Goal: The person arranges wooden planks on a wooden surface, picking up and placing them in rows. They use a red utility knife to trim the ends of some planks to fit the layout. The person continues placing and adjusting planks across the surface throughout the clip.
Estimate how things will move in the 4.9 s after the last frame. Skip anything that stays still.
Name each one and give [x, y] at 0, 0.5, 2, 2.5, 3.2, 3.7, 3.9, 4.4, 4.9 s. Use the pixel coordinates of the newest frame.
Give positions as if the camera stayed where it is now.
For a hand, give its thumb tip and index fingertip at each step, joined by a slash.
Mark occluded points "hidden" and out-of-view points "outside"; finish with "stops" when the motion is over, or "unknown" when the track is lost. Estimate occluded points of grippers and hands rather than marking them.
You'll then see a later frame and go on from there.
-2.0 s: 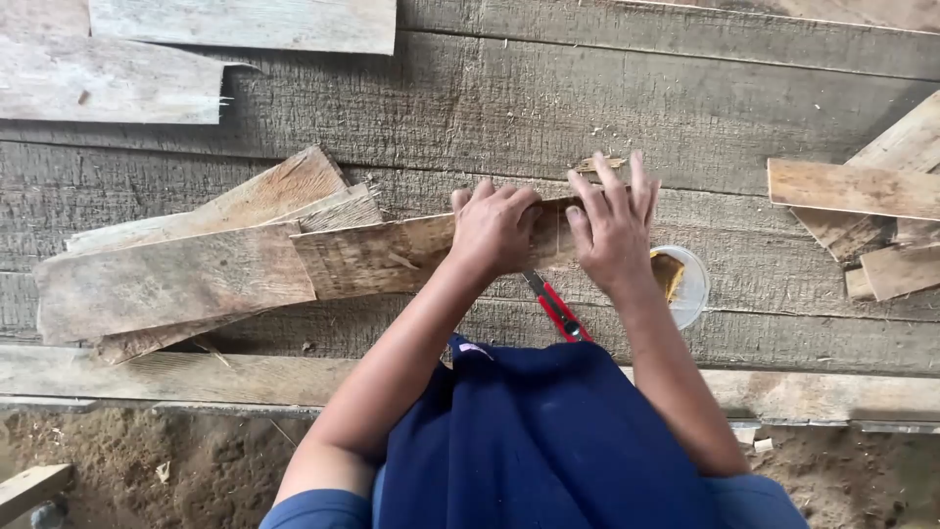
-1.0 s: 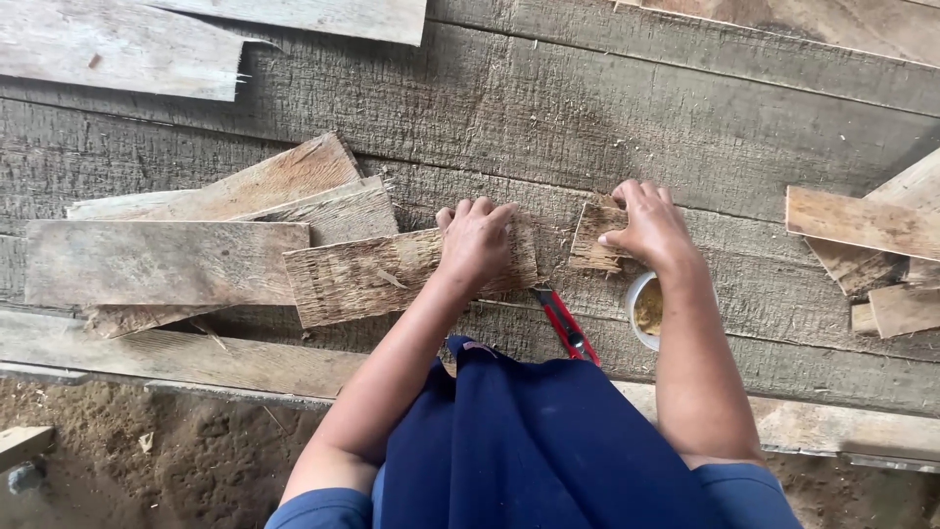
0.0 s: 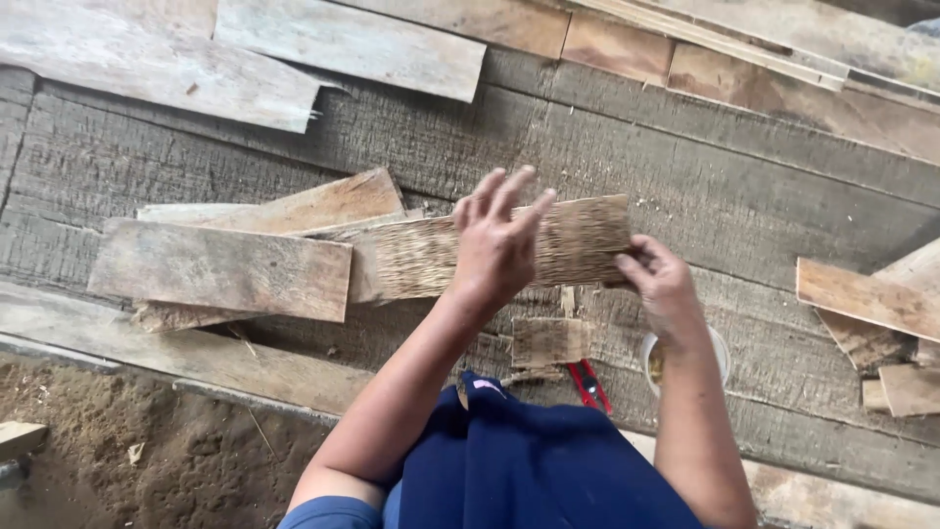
rough ridged tan plank: [496, 247] [584, 193] [584, 105] [582, 103] [590, 106] stops
smooth grey-brown plank: [220, 269] [220, 269] [220, 269] [220, 269] [220, 269] [220, 269] [232, 267] [255, 273] [401, 147]
left hand: [526, 227]/[551, 198] [483, 184]/[472, 153] [497, 112]/[483, 65] [499, 111]/[486, 62] [498, 110]/[483, 59] [438, 221]/[437, 199] [362, 300]/[341, 292] [319, 312]/[322, 315] [386, 229]/[387, 214]
right hand: [607, 264]/[616, 242] [682, 216]/[692, 209] [670, 148]/[687, 131] [668, 145]/[687, 129] [684, 150]/[702, 132] [480, 238]/[471, 216] [407, 266]/[392, 247] [366, 284]/[369, 263] [528, 200]/[548, 164]

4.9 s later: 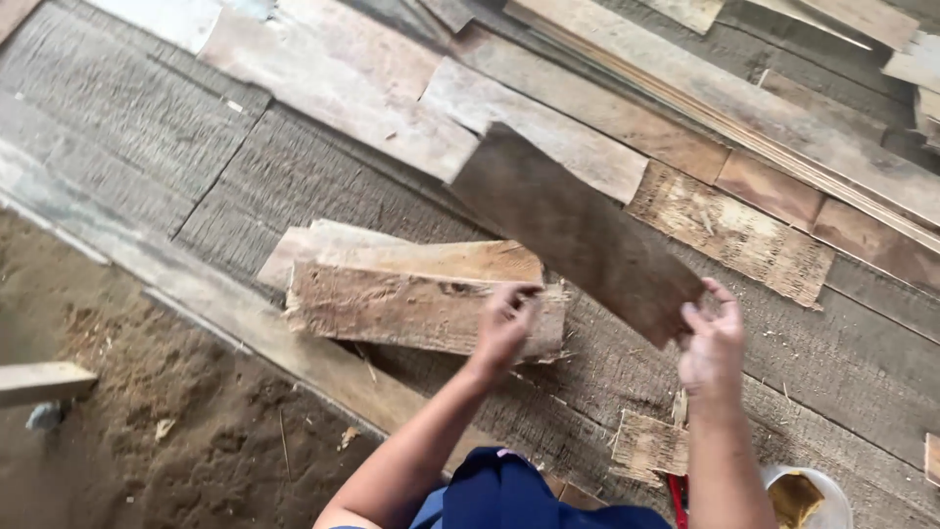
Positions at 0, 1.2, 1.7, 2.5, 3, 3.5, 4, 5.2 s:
left hand: [538, 300]/[543, 287] [486, 182]/[494, 155] [485, 191]/[496, 154] [495, 200]/[503, 166] [496, 200]/[502, 166] [494, 202]/[501, 169] [492, 198]/[498, 165] [446, 336]/[439, 340]
right hand: [684, 311]/[711, 283] [691, 261]/[707, 244] [684, 261]/[706, 239] [670, 271]/[698, 249] [665, 268]/[692, 247] [667, 263]/[699, 242] [672, 262]/[694, 243] [524, 314]/[564, 278]

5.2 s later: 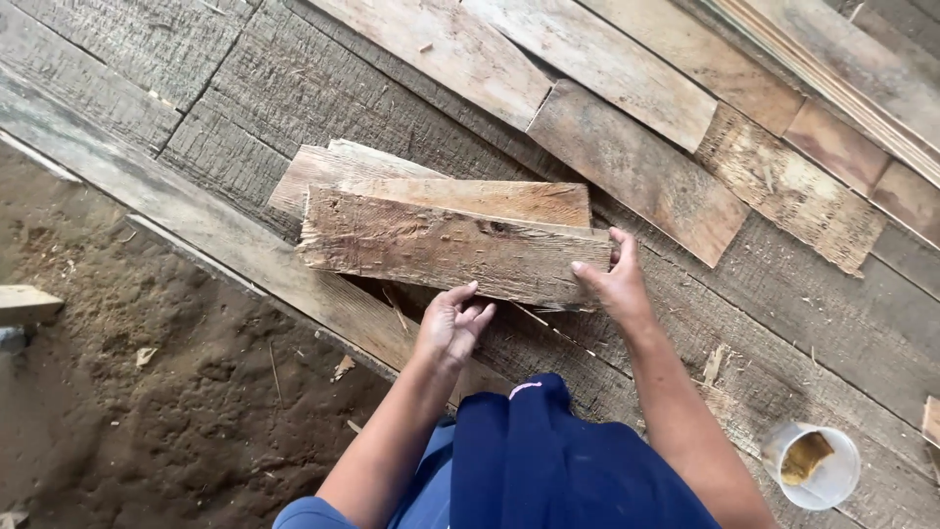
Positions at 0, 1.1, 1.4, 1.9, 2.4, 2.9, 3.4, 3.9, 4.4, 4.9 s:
rough plank with dark knot: [457, 248] [463, 296] [597, 383] [774, 443] [787, 498] outside outside outside outside outside
tan plank with dark stained end: [470, 200] [473, 247] [634, 340] [770, 388] [779, 436] [926, 479] hidden hidden hidden hidden
smooth orange-tan plank: hidden [511, 231] [671, 326] [790, 397] [906, 466] outside outside outside outside outside
plain brown plank: hidden [411, 174] [599, 279] [760, 244] [791, 321] outside outside outside outside outside
left hand: [475, 288]/[463, 292] [509, 325]/[507, 302] [636, 409]/[644, 396] [725, 466]/[714, 438] [762, 514]/[745, 480] outside outside outside outside outside
right hand: [567, 270]/[610, 232] [728, 358]/[737, 340] [863, 432]/[860, 418] outside outside outside outside outside outside outside

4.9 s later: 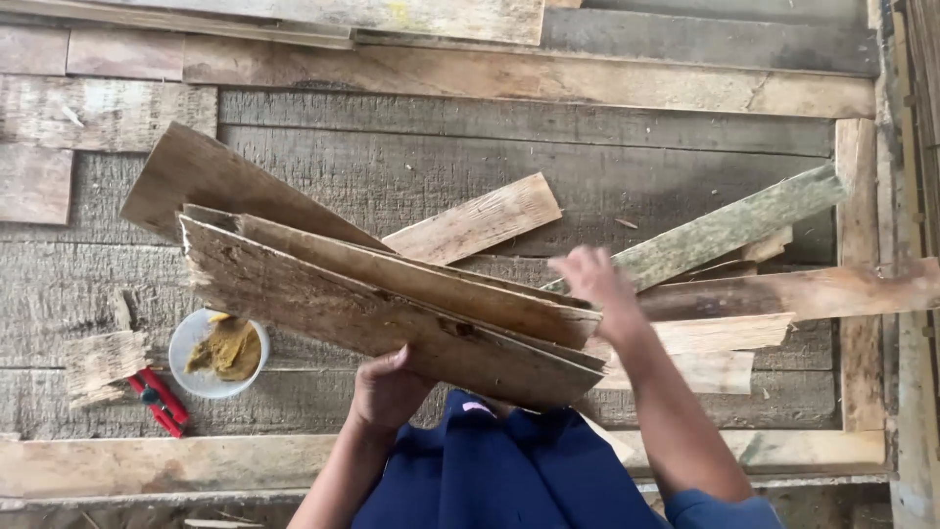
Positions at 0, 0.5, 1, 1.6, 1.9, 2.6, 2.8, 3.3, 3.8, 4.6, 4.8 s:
rough plank with dark knot: [389, 320] [378, 319] [357, 304] [322, 279] [295, 266] [425, 132] [422, 144] [409, 141] [390, 140] [379, 127] [379, 127]
tan plank with dark stained end: hidden hidden hidden hidden hidden [190, 267] [216, 260] [237, 258] [248, 261] [275, 252] [271, 241]
smooth orange-tan plank: [419, 279] [405, 279] [370, 264] [293, 233] [232, 225] [196, 214] [230, 207] [258, 207] [274, 213] [291, 203] [277, 190]
grey black-speckled plank: hidden hidden hidden hidden hidden [2, 239] [46, 219] [74, 210] [91, 208] [113, 202] [85, 198]
plain brown plank: [235, 184] [221, 197] [169, 196] [61, 218] outside outside [31, 178] [65, 165] [84, 166] [113, 162] [84, 161]
short pale plank: [473, 222] [473, 222] [469, 239] [590, 318] stops
long greenish-grey strip: [705, 232] [757, 295] [708, 308] stops
left hand: [406, 349]/[435, 330] [391, 344]/[411, 339] [369, 339]/[380, 325] [315, 310]/[321, 299] [265, 305]/[274, 288] [230, 275]/[224, 260] [254, 270]/[245, 256] [275, 266]/[259, 255] [290, 270]/[270, 258] [305, 298]/[311, 264] [291, 248]/[288, 239]
right hand: [558, 276]/[550, 267] [545, 307]/[559, 292] [516, 229]/[508, 213] [457, 313]/[478, 295] [434, 288]/[451, 278] [529, 139]/[546, 128] [520, 138]/[535, 127] [501, 130]/[513, 119] [482, 130]/[502, 122] [410, 161]/[434, 132] [427, 190]/[446, 168]

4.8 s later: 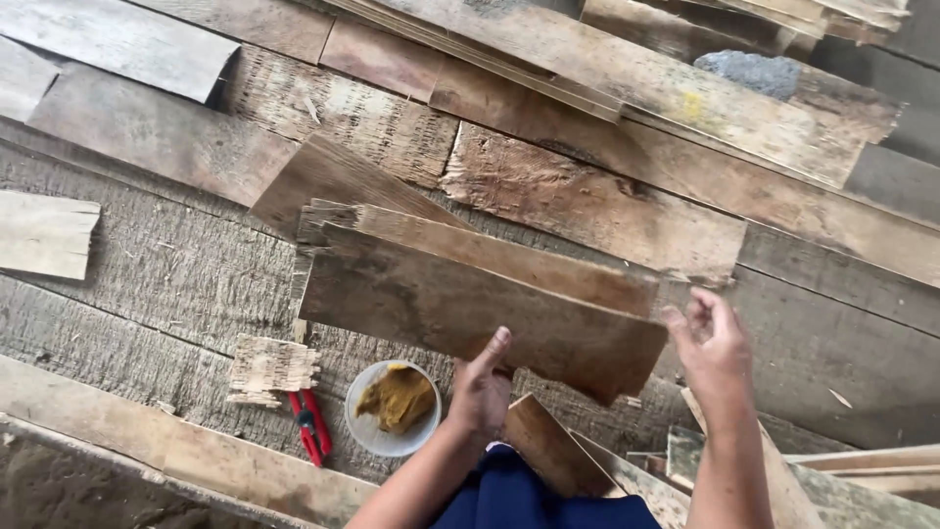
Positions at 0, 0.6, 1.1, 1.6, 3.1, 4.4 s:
tan plank with dark stained end: [482, 312] [539, 298] [692, 312] [755, 321] [796, 293] [793, 293]
smooth orange-tan plank: [504, 260] [526, 264] [524, 300] [643, 294] [676, 322] [748, 295]
grey black-speckled plank: [326, 220] [301, 265] [405, 273] [501, 236] [548, 236] [615, 193]
plain brown plank: [338, 182] [312, 182] [437, 205] [534, 170] [584, 183] [659, 145]
left hand: [507, 332]/[494, 311] [526, 385]/[521, 341] [606, 377]/[588, 338] [672, 355]/[648, 323] [685, 369]/[662, 337] [728, 330]/[707, 331]
right hand: [668, 316]/[691, 293] [788, 395]/[796, 393] outside outside/[934, 379] [915, 332]/[930, 351] outside

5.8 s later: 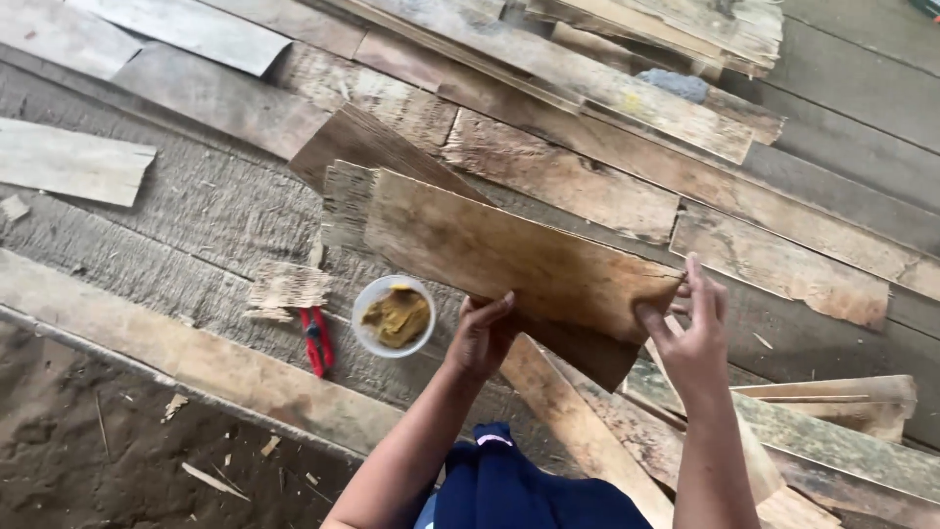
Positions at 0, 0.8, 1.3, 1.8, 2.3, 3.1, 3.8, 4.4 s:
smooth orange-tan plank: [521, 257] [311, 226] [429, 182] [425, 189] [409, 173] [412, 167] stops
grey black-speckled plank: [348, 209] [169, 210] [263, 214] [259, 204] [256, 199] [256, 199] [255, 198] [437, 227]
plain brown plank: [374, 150] [260, 232] [246, 215] [231, 207] stops
left hand: [516, 300]/[508, 275] [292, 273]/[301, 253] [264, 222]/[268, 222] [236, 202]/[207, 227] [317, 160]/[327, 135] [337, 154]/[334, 130] [270, 168]/[257, 131] [294, 185]/[287, 178]
right hand: [640, 308]/[694, 261] [440, 242]/[450, 222] [515, 201]/[530, 193] [506, 204]/[519, 193] [495, 195]/[521, 193] [495, 211]/[518, 193] [357, 234]/[363, 212] [560, 240]/[583, 214]

